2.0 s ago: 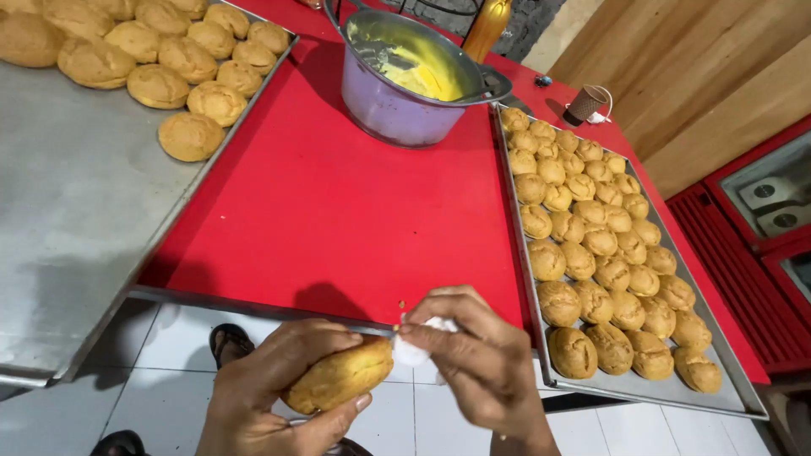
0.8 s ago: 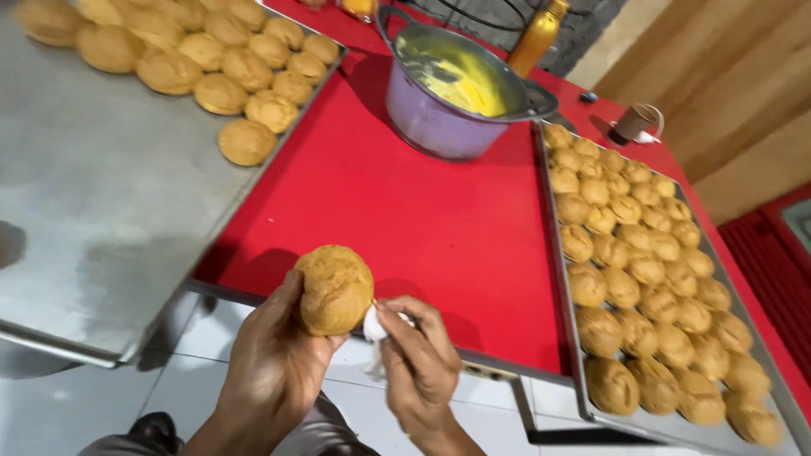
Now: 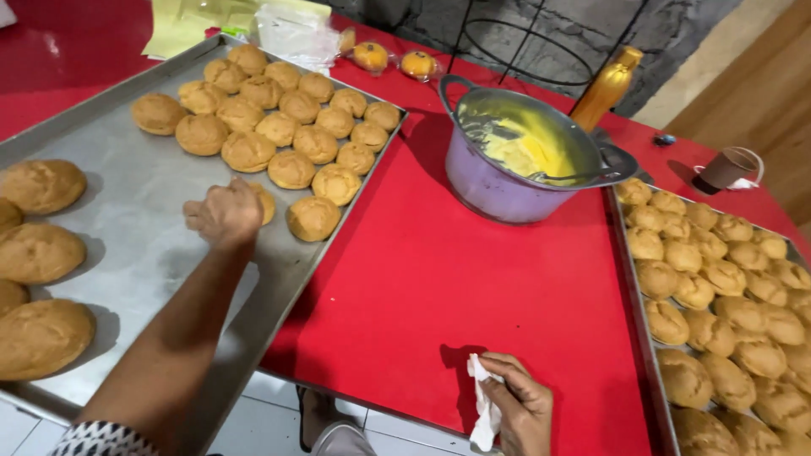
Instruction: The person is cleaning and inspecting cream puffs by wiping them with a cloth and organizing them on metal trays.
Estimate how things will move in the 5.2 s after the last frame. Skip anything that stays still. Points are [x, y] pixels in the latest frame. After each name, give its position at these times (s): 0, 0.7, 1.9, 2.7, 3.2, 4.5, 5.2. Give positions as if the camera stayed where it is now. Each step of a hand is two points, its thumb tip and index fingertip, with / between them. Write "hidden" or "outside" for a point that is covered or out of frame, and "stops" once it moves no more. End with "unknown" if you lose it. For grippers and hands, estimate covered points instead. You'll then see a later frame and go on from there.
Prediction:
white wiping cloth: [484, 403] [487, 399] [465, 429] outside outside outside outside
golden cream puff: [39, 338] [63, 331] [275, 337] [398, 390] [407, 437] outside outside
left hand: [233, 178]/[225, 200] [71, 272]/[50, 295] [252, 342]/[251, 328] [387, 383]/[375, 362] [404, 446]/[395, 379] [396, 455]/[424, 416] outside/[399, 419]
right hand: [480, 381]/[481, 362] [485, 378]/[484, 358] [469, 407]/[465, 380] outside outside outside outside/[522, 440]

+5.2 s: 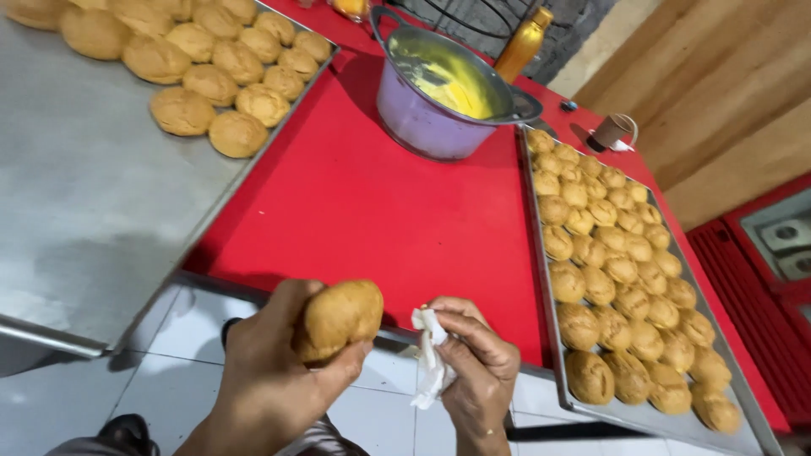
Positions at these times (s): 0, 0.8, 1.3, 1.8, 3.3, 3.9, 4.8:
white wiping cloth: [428, 355] hidden hidden [437, 338] [406, 311] [412, 298] [422, 326]
golden cream puff: [338, 320] [111, 88] [121, 83] stops
golden cream puff: outside outside outside outside [364, 320] [361, 288] [349, 289]
left hand: [362, 342]/[326, 303] [105, 74]/[62, 90] [74, 69]/[63, 105] outside [389, 346]/[371, 289] [364, 289]/[361, 253] [355, 301]/[345, 250]

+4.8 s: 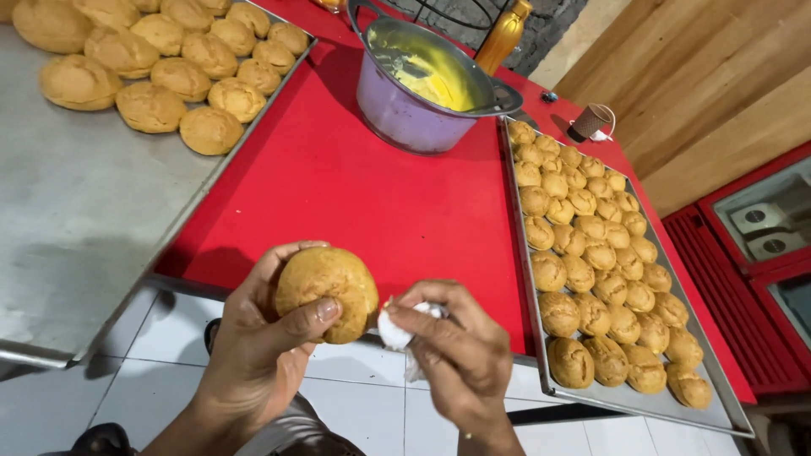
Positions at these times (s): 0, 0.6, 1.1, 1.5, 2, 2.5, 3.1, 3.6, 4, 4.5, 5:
white wiping cloth: [402, 329] [393, 319] [358, 334] [373, 339] [407, 320] [400, 306] [404, 317] [403, 312] [402, 307] [401, 300] [399, 302]
golden cream puff: [326, 294] [329, 276] [312, 266] [311, 285] [326, 311] [143, 188] outside [2, 64] outside stops
left hand: [332, 306]/[321, 253] [308, 268]/[320, 258] [292, 260]/[312, 241] [333, 318]/[300, 254] [355, 341]/[333, 289] [170, 184]/[124, 172] outside outside outside outside outside
right hand: [416, 330]/[393, 312] [401, 314]/[401, 290] [365, 337]/[363, 317] [376, 337]/[372, 322] [416, 319]/[405, 297] [401, 291]/[396, 273] [407, 313]/[405, 304] unknown

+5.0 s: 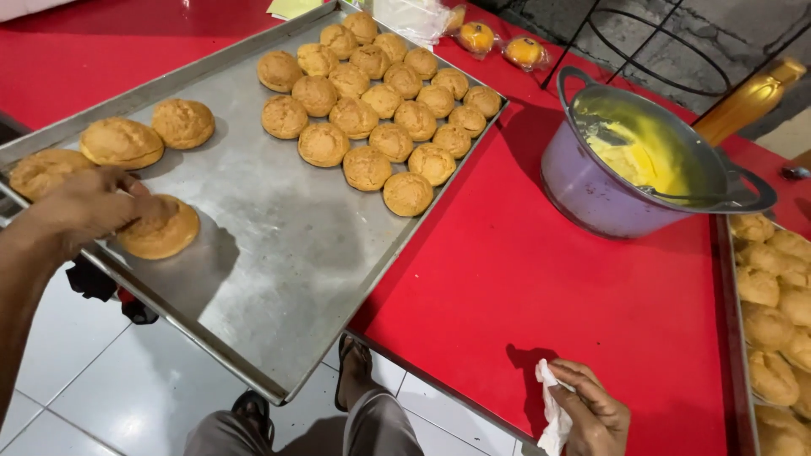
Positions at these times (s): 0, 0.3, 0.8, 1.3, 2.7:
white wiping cloth: [553, 408] [546, 406] [523, 411] outside outside
golden cream puff: [157, 227] [171, 241] [291, 307] [453, 448] [477, 404]
left hand: [170, 207]/[140, 211] [198, 243]/[173, 219] [291, 330]/[296, 257] outside/[459, 395] [427, 364]/[476, 359]
right hand: [547, 387]/[552, 365] [544, 386]/[546, 365] [527, 392]/[524, 369] outside outside

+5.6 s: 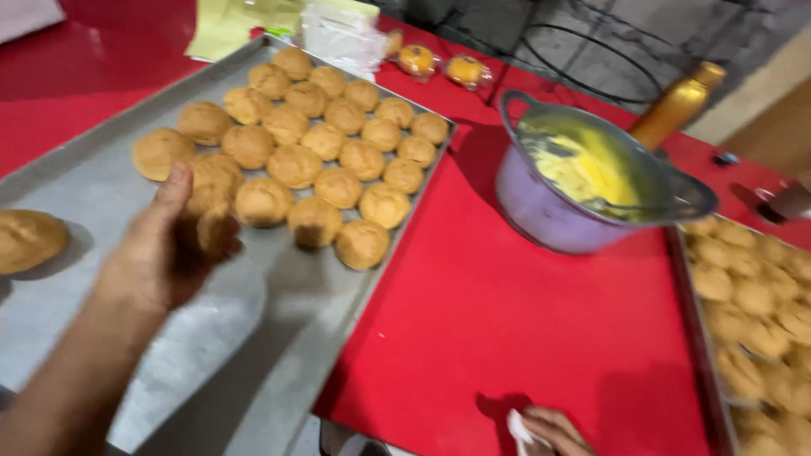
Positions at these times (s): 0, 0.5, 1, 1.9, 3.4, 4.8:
white wiping cloth: [522, 432] outside outside outside outside [535, 427]
golden cream puff: [207, 206] outside outside outside outside [315, 280]
left hand: [183, 169]/[203, 178] [419, 404]/[432, 364] [478, 447]/[484, 419] outside/[529, 414] outside/[506, 447] [325, 264]/[309, 259]
right hand: [531, 436]/[524, 417] outside outside outside outside [534, 417]/[534, 394]

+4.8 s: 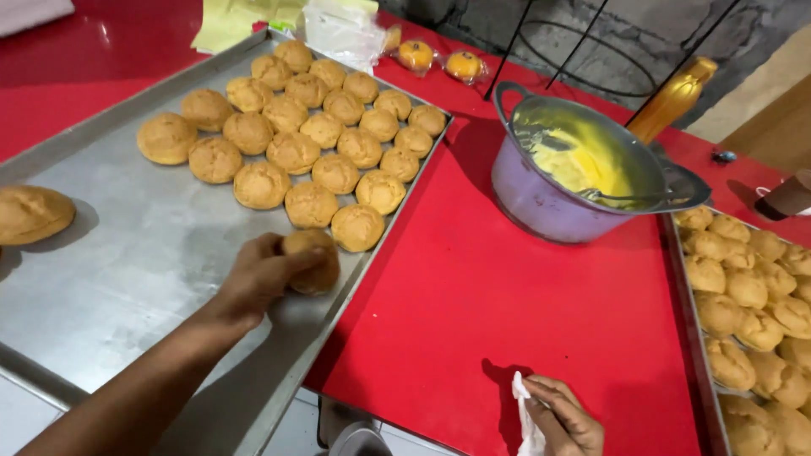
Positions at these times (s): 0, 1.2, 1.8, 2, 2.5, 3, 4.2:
white wiping cloth: [526, 415] [544, 404] [511, 420] [508, 418] outside outside outside
golden cream puff: [310, 261] [327, 273] stops
golden cream puff: [28, 213] [71, 219] [402, 341] [518, 422] outside outside outside
left hand: [322, 251]/[307, 247] [106, 198]/[53, 207] [359, 294]/[368, 274] [435, 343]/[430, 344] [523, 396]/[537, 368] outside outside
right hand: [526, 405]/[526, 383] [553, 410]/[545, 389] [512, 398]/[505, 382] [511, 395]/[503, 378] outside/[629, 445] outside outside

